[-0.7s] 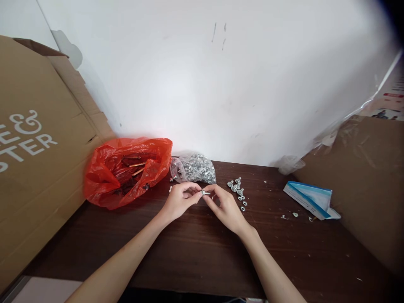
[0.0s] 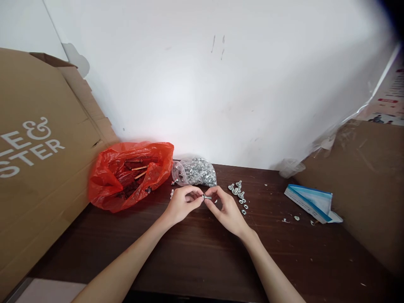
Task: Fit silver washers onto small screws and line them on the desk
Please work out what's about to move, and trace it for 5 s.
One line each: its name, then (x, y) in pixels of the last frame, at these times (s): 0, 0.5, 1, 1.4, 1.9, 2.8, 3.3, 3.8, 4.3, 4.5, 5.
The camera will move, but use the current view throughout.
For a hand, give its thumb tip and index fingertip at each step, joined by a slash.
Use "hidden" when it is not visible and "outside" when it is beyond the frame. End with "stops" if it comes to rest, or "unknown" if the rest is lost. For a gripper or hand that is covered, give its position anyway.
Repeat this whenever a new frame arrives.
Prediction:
right hand: (207, 199)/(206, 197) (208, 200)/(206, 195) (207, 198)/(205, 201) (205, 199)/(204, 199) (206, 201)/(203, 199) (207, 198)/(204, 197) (208, 195)/(207, 210) stops

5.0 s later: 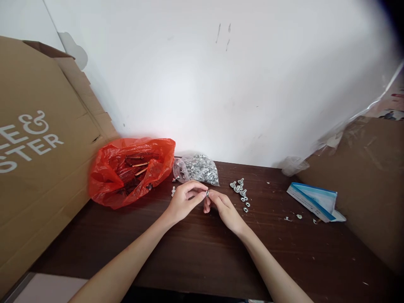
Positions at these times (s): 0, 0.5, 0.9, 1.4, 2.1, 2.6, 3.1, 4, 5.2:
small silver screw with washer: (207, 193) (207, 193) (207, 193) (205, 191) (206, 193) (206, 193) (206, 194) (254, 183) (249, 191)
left hand: (207, 193)/(208, 190) (207, 194)/(208, 190) (206, 193)/(208, 190) (207, 195)/(207, 190) (205, 192)/(206, 190) (206, 192)/(205, 190) (206, 194)/(207, 192) (179, 178)/(188, 177) (177, 192)/(183, 192)
right hand: (210, 191)/(208, 207) (209, 192)/(207, 207) (209, 192)/(208, 204) (206, 194)/(207, 202) (206, 194)/(203, 195) (206, 196)/(203, 195) (208, 192)/(210, 205) (255, 182)/(255, 185) (206, 195)/(204, 191)

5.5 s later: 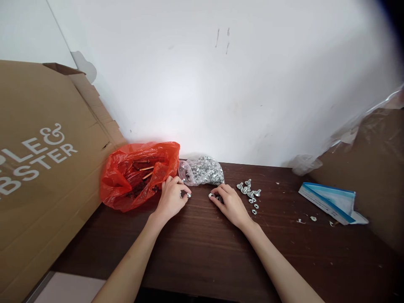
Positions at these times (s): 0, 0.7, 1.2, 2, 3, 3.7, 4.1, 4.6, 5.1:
small silver screw: (186, 194) (200, 217) (205, 197) (200, 189) (199, 196) (208, 196) (209, 198) stops
left hand: (185, 193)/(191, 195) (203, 224)/(205, 219) (205, 196)/(208, 197) (203, 192)/(195, 176) (207, 196)/(209, 196) (212, 197)/(215, 197) (214, 198)/(217, 201) stops
right hand: (212, 196)/(212, 195) (214, 195)/(213, 195) (218, 188)/(217, 188) (207, 192)/(203, 191) (203, 193)/(205, 196) (254, 214)/(252, 209) (251, 212)/(251, 214) stops

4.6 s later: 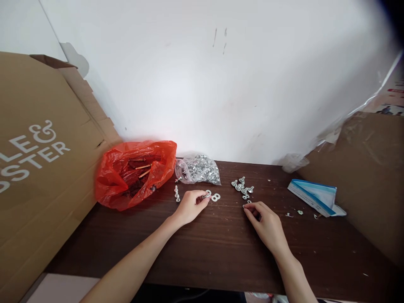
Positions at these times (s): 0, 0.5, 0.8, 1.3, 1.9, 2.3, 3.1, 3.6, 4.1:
small silver screw: (206, 196) (205, 197) (205, 197) (206, 197) (205, 198) (205, 197) (202, 189) (197, 183) (197, 184)
small silver washer: (244, 206) (244, 206) (244, 206) (244, 207) (244, 207) (244, 207) (206, 182) (229, 188) (217, 191)
left hand: (210, 198)/(213, 199) (210, 198)/(212, 200) (211, 198)/(212, 200) (210, 199)/(212, 200) (210, 199)/(211, 201) (210, 199)/(212, 201) (205, 190)/(206, 191) (200, 182)/(203, 188) (202, 184)/(204, 190)
right hand: (246, 208)/(244, 208) (245, 208)/(244, 209) (245, 209)/(245, 209) (246, 208)/(244, 208) (246, 209)/(244, 208) (245, 208)/(245, 210) (207, 182)/(207, 181) (226, 176)/(223, 177) (219, 190)/(218, 188)

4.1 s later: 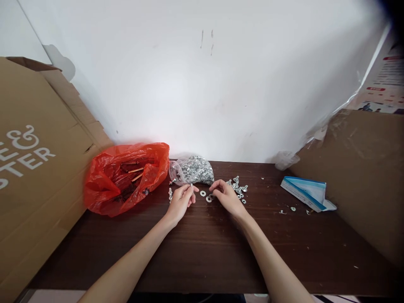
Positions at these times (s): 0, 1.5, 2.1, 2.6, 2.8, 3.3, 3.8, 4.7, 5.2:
small silver screw: (191, 186) (198, 193) (197, 194) (197, 195) (196, 194) (198, 194) (198, 195) (201, 196) (201, 197)
small silver washer: (211, 193) (200, 192) (199, 193) (198, 193) (198, 191) (199, 193) (199, 192) hidden hidden
wide silver washer: (212, 197) (212, 197) (212, 197) (212, 197) (212, 197) (212, 197) (209, 196) (203, 194) (204, 195)
left hand: (195, 186)/(199, 192) (201, 194)/(204, 196) (201, 194)/(202, 200) (202, 195)/(202, 202) (201, 194)/(201, 200) (201, 195)/(204, 198) (201, 196)/(202, 200) (204, 197)/(204, 206) (203, 198)/(203, 206)
right hand: (214, 191)/(212, 189) (204, 193)/(198, 183) (202, 192)/(197, 191) (200, 191)/(199, 193) (200, 191)/(198, 190) (201, 192)/(200, 192) (201, 191)/(201, 195) (206, 194)/(206, 194) (204, 198)/(203, 196)

